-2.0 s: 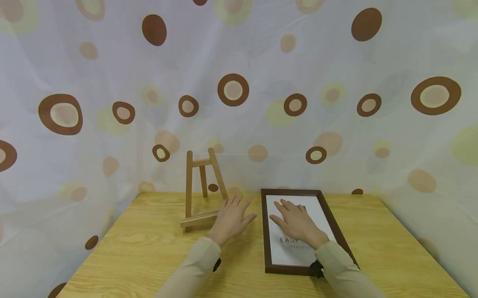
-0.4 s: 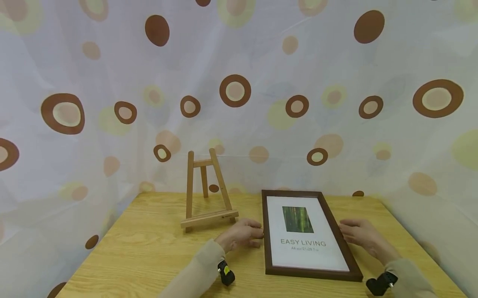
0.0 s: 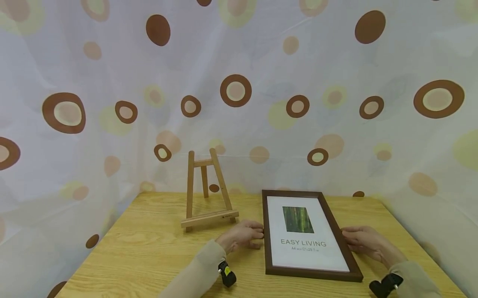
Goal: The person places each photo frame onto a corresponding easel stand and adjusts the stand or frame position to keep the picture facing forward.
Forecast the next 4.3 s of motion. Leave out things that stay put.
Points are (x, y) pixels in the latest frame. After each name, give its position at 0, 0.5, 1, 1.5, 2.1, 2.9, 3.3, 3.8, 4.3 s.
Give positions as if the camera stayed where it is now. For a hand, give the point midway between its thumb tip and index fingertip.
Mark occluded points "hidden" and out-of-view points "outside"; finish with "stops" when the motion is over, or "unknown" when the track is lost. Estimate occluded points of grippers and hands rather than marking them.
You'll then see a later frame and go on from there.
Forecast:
brown wooden photo frame: (302, 229) (299, 229) (297, 227) (295, 214) (285, 196) (273, 184) (270, 181) (259, 177) (248, 174)
left hand: (268, 228) (266, 230) (264, 230) (261, 224) (251, 219) (241, 210) (237, 208) (228, 210) (219, 209)
right hand: (344, 228) (340, 230) (341, 235) (337, 224) (326, 210) (316, 209) (311, 206) (299, 203) (290, 202)

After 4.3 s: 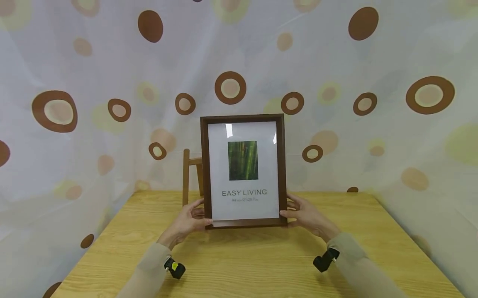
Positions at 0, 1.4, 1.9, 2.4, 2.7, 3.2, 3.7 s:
brown wooden photo frame: (243, 171) (217, 166) (206, 163) (202, 161) (199, 162) stops
left hand: (215, 207) (192, 202) (186, 201) (183, 199) (181, 199) (181, 203) (182, 206)
right hand: (285, 199) (260, 193) (251, 188) (247, 186) (245, 186) (242, 187) (240, 194)

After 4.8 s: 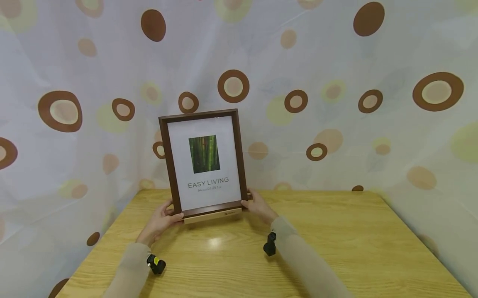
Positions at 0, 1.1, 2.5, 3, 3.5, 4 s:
brown wooden photo frame: (205, 163) (225, 162) (245, 161) (253, 160) (258, 160) (260, 160)
small wooden easel stand: (214, 216) (230, 216) (247, 215) (254, 214) (258, 214) (259, 214)
left hand: (190, 204) (206, 201) (224, 199) (230, 197) (235, 195) (236, 196)
right hand: (248, 193) (264, 196) (281, 197) (287, 196) (291, 196) (292, 197)

